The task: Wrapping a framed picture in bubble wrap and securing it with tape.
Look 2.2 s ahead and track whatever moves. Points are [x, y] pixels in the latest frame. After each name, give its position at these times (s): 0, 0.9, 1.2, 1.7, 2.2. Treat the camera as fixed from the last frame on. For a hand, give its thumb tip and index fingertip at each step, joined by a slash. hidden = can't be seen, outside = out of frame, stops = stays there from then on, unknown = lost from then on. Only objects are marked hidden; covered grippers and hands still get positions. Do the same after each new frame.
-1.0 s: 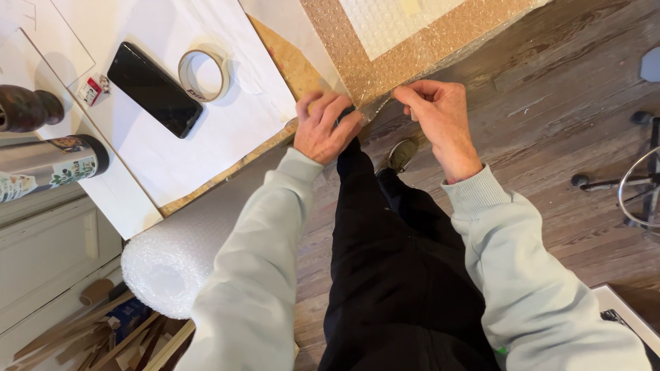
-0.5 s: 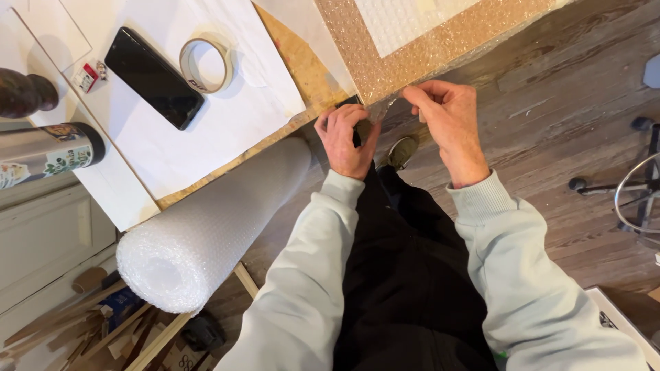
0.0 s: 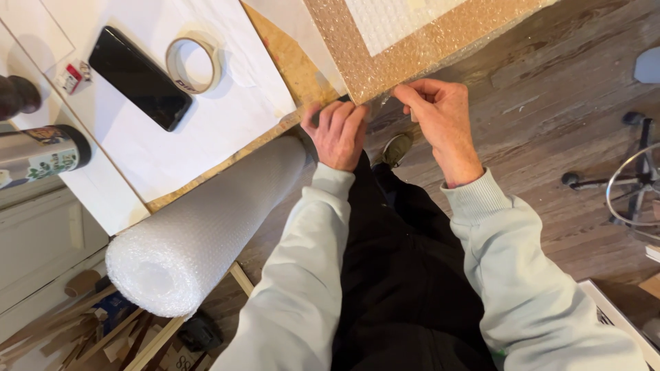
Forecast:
small piece of masking tape: hidden [414, 116] [415, 116] [416, 125] [416, 134]
left hand: [365, 113]/[363, 106] [365, 116]/[360, 116] [363, 117]/[365, 112] [359, 115]/[367, 106] [362, 105]/[371, 89]
right hand: [398, 89]/[396, 96] [396, 88]/[395, 95] [397, 89]/[396, 96] [399, 88]/[397, 96] [418, 130]/[410, 113]

